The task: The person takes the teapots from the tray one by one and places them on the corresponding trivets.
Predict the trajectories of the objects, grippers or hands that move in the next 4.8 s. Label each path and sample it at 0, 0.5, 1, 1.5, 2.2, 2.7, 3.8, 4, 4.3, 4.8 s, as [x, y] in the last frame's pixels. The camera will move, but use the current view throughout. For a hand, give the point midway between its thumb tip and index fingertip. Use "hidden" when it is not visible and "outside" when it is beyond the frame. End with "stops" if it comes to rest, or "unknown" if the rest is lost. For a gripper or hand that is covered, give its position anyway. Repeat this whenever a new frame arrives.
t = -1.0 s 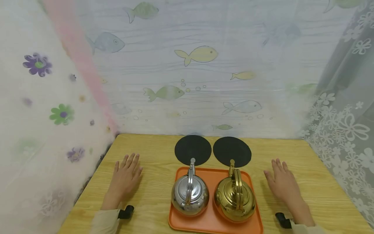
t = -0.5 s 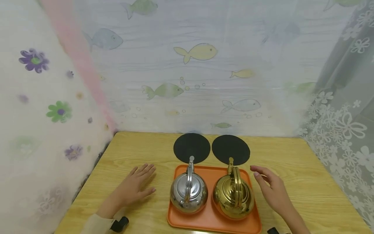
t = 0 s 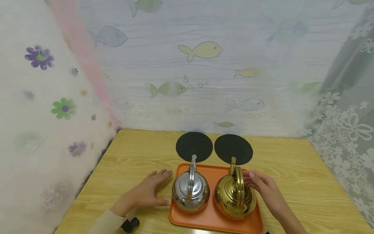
gold teapot: [236, 194] [236, 194] [236, 194] [236, 194] [235, 194] [234, 194] [235, 189] [235, 187] [234, 184] [231, 179]
right hand: [243, 172] [244, 171] [242, 173] [240, 177] [239, 177] [238, 176] [240, 171] [240, 170] [238, 167] [234, 162]

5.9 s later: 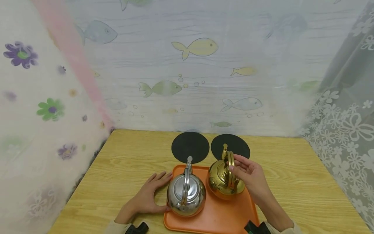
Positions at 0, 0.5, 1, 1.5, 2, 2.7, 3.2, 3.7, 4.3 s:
gold teapot: [226, 177] [225, 174] [227, 170] [228, 167] [228, 167] [228, 166] [228, 165] [227, 162] [229, 158]
right hand: [229, 161] [228, 158] [230, 155] [230, 152] [230, 150] [229, 149] [228, 146] [229, 142] [231, 138]

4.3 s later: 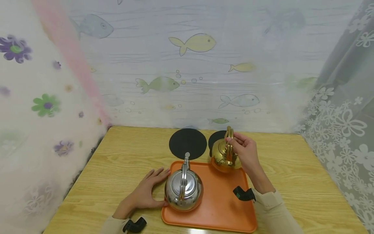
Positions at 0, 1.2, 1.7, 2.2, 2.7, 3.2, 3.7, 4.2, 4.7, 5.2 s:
gold teapot: [226, 154] [226, 145] [229, 142] stops
right hand: [228, 135] [230, 126] [232, 122] [231, 122] [230, 123] [230, 123] [230, 123] [230, 128] [229, 135] [220, 141]

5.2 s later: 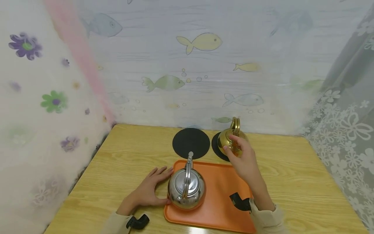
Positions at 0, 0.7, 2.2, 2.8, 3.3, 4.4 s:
right hand: [224, 141] [212, 165] [182, 168] [180, 169] stops

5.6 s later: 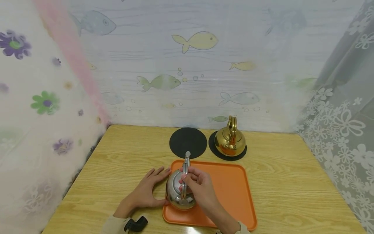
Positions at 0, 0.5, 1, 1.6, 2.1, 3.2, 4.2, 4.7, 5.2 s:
silver teapot: [184, 188] [185, 184] [186, 180] [188, 175] [188, 172] [187, 165] [189, 160] [188, 157] [188, 156]
right hand: [179, 172] [180, 169] [182, 165] [185, 159] [184, 156] [184, 149] [183, 146] [184, 143] [183, 140]

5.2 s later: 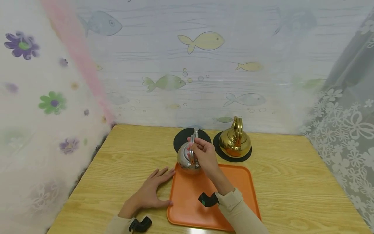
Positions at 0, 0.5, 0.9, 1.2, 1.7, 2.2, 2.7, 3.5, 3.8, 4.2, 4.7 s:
silver teapot: [192, 157] [192, 155] [192, 154] [192, 151] [190, 146] [191, 143] stops
right hand: [187, 140] [187, 139] [187, 137] [187, 135] [188, 130] [188, 127] stops

